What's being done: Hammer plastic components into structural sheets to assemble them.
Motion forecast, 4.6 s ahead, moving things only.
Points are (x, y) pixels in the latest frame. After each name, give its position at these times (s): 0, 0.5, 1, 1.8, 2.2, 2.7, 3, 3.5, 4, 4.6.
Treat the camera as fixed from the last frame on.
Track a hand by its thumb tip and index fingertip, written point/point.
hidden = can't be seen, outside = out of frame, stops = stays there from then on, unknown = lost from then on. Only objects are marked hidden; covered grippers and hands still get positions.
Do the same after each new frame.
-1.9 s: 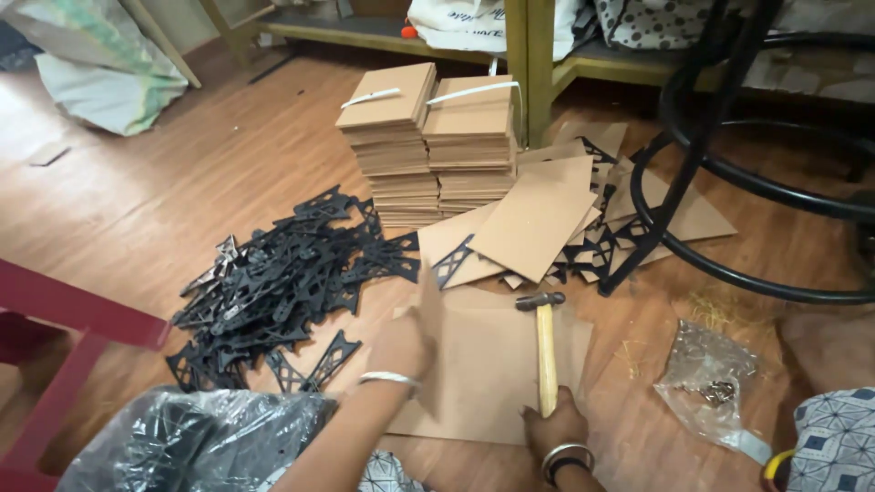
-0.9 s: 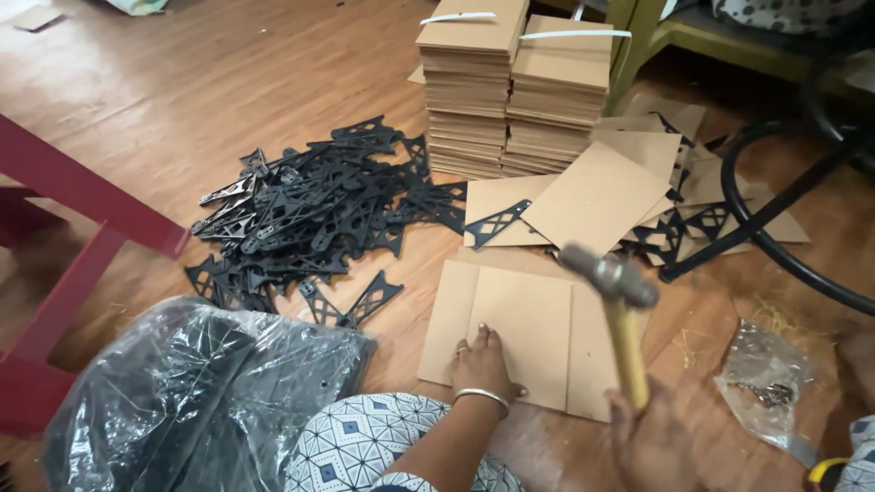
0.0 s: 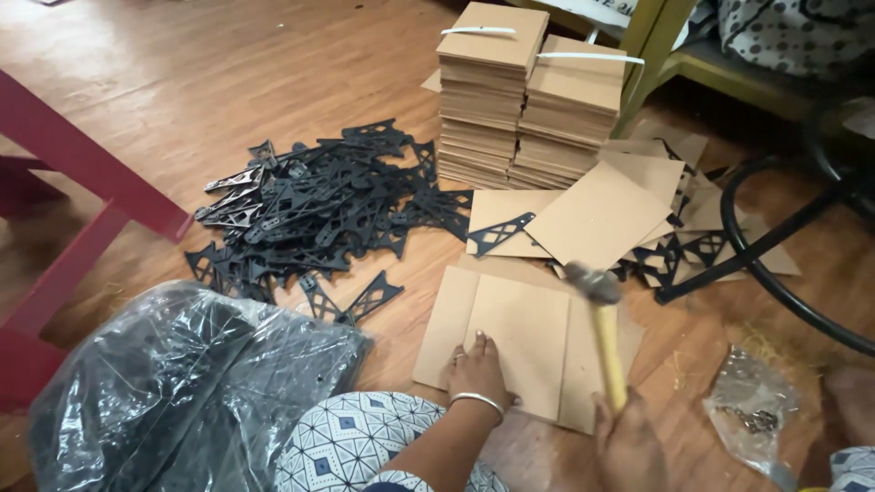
wooden-handled hammer: (606, 335) (553, 356) (565, 353) hidden hidden hidden hidden hidden hidden hidden
brown sheet with black stand attached: (517, 344) (514, 341) (513, 344) (616, 271) (568, 182) (480, 230) stops
brown board sheet: hidden hidden hidden hidden hidden (565, 85) (581, 98) (550, 88) (556, 76) (566, 89)
brown board sheet: (578, 74) (578, 74) (578, 74) (578, 74) (578, 74) (559, 61) (545, 74) (550, 63) (552, 59) (566, 66)
left hand: (518, 401)/(485, 334) (517, 398)/(484, 331) (520, 403)/(487, 333) (487, 303)/(471, 298) (490, 283)/(461, 274) (479, 279)/(449, 266) (475, 281)/(448, 271) (477, 282)/(456, 281) (477, 282)/(457, 284) (464, 275)/(453, 282)
right hand: (597, 404)/(619, 393) (575, 409)/(594, 400) (581, 414)/(594, 412) (633, 316)/(645, 306) (597, 173)/(617, 176) (586, 125)/(583, 122) (615, 119)/(618, 124) (573, 122)/(576, 80) (573, 131)/(576, 116) (572, 145)/(575, 139)

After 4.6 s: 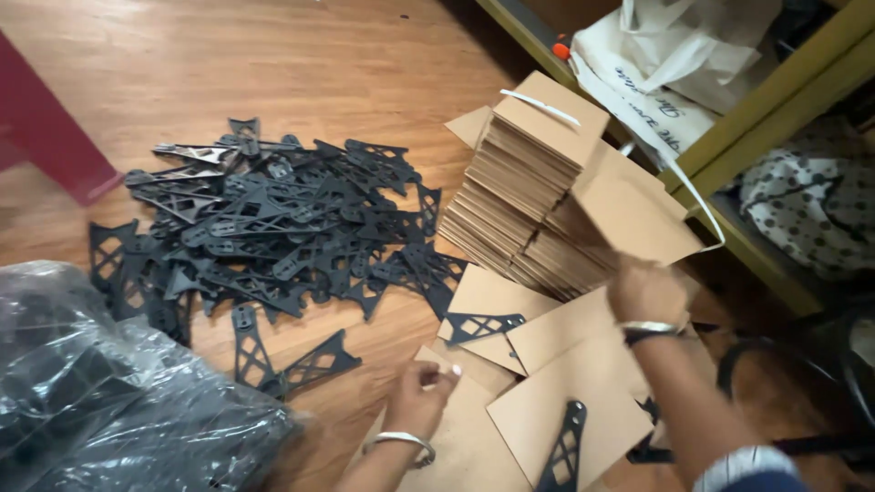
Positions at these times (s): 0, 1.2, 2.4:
brown sheet with black stand attached: (571, 421) (601, 333) (700, 356)
brown sheet with black stand attached: (489, 316) (489, 316) (584, 333)
brown board sheet: (632, 216) (432, 432) (442, 433)
left hand: (455, 374)/(436, 373) (429, 472)/(372, 405) (451, 468)/(376, 399)
right hand: (617, 276)/(621, 269) (549, 372)/(579, 334) (594, 384)/(592, 349)

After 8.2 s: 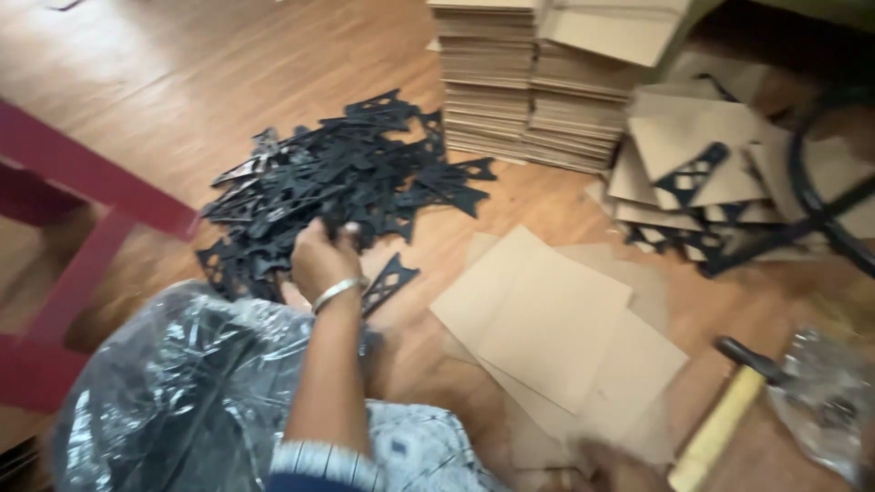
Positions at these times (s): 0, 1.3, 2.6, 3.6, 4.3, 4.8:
brown board sheet: (554, 317) (574, 318) stops
black plastic lattice stand: (335, 232) (567, 356) stops
left hand: (354, 242)/(345, 244) (556, 359)/(538, 320) (557, 369)/(538, 320) (556, 366)/(537, 319) (554, 365)/(536, 320) (562, 352)/(519, 317)
right hand: (586, 454)/(581, 432) (584, 379)/(591, 382) stops

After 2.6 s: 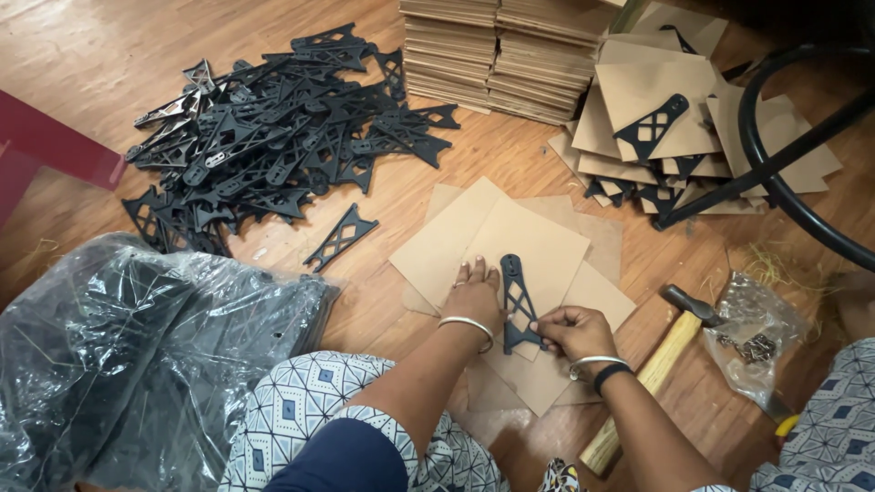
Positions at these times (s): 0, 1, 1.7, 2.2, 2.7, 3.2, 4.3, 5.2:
brown board sheet: (526, 267) (526, 265) (526, 264) (525, 262) (515, 262) (514, 261) (517, 241) (514, 238)
left hand: (510, 314)/(492, 267) (509, 311)/(492, 265) (507, 310)/(491, 266) (516, 296)/(474, 262) (515, 296)/(451, 244) (514, 293)/(453, 242) (512, 287)/(453, 235) (510, 286)/(453, 236)
right hand: (534, 326)/(538, 328) (533, 324)/(539, 325) (534, 322)/(540, 324) (534, 323)/(539, 325) (746, 359)/(757, 361) (727, 351)/(742, 353) (514, 240)/(509, 242) (507, 247)/(505, 246)

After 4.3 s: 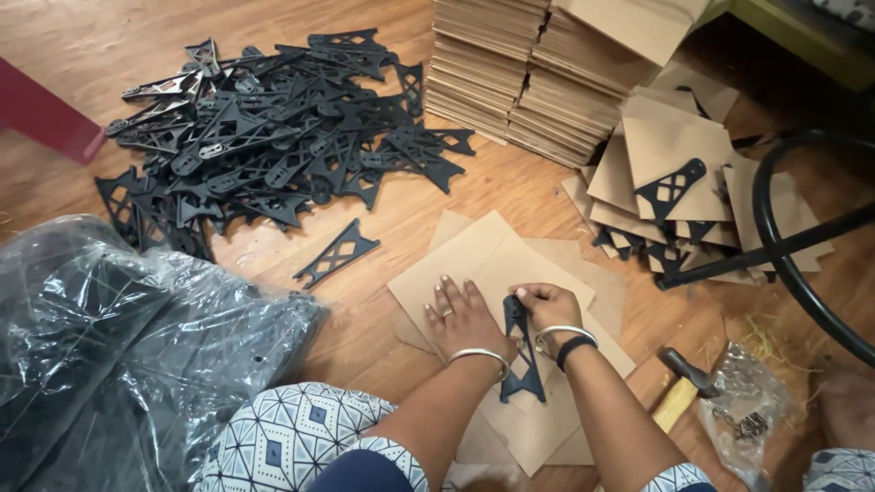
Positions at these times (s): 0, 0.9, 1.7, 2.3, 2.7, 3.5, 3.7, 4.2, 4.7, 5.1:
wooden-handled hammer: (677, 396) (677, 396) (671, 414) (638, 379) (604, 336) (606, 337) (598, 339) (587, 386) (569, 336) (569, 336)
brown board sheet: (526, 294) (524, 291) (521, 308) (526, 311) (524, 307) (524, 307) (525, 306) (508, 307) (514, 318) (523, 315)
right hand: (519, 288)/(512, 290) (511, 295)/(508, 293) (598, 430)/(644, 440) (617, 447)/(645, 414) (575, 408)/(604, 374) (569, 402)/(592, 376) (573, 390)/(594, 365) (544, 392)/(547, 395) (715, 429)/(723, 426) (728, 420)/(746, 437)

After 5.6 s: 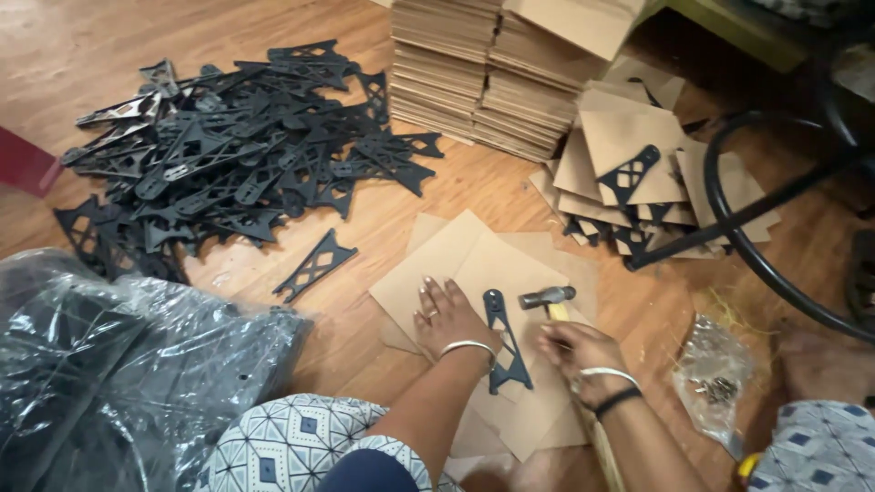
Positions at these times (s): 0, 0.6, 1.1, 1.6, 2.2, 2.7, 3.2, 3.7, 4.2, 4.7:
wooden-handled hammer: (563, 328) (563, 328) (563, 328) (584, 367) (554, 336) (556, 341) (574, 317) (640, 337) (671, 365) (651, 399)
brown board sheet: (495, 294) (498, 285) (498, 289) (509, 290) (510, 290) (509, 294) (509, 297) (481, 290) (500, 316) (504, 328)
black plastic lattice stand: (503, 342) (504, 341) (505, 345) (508, 338) (504, 336) (503, 338) (506, 341) (471, 304) hidden hidden
left hand: (500, 332)/(442, 278) (493, 331)/(440, 276) (502, 335)/(443, 278) (502, 329)/(447, 272) (506, 327)/(447, 270) (504, 327)/(446, 270) (505, 331)/(449, 272) (511, 349)/(495, 307) (466, 318)/(468, 288) (505, 397)/(467, 312)
right hand: (563, 325)/(555, 324) (504, 307)/(503, 304) (504, 311)/(501, 306) (574, 420)/(577, 409) (586, 381)/(603, 357) (571, 415)/(571, 400) (569, 384)/(568, 375) (536, 376)/(562, 378) (539, 380)/(566, 380) (588, 425)/(600, 419)

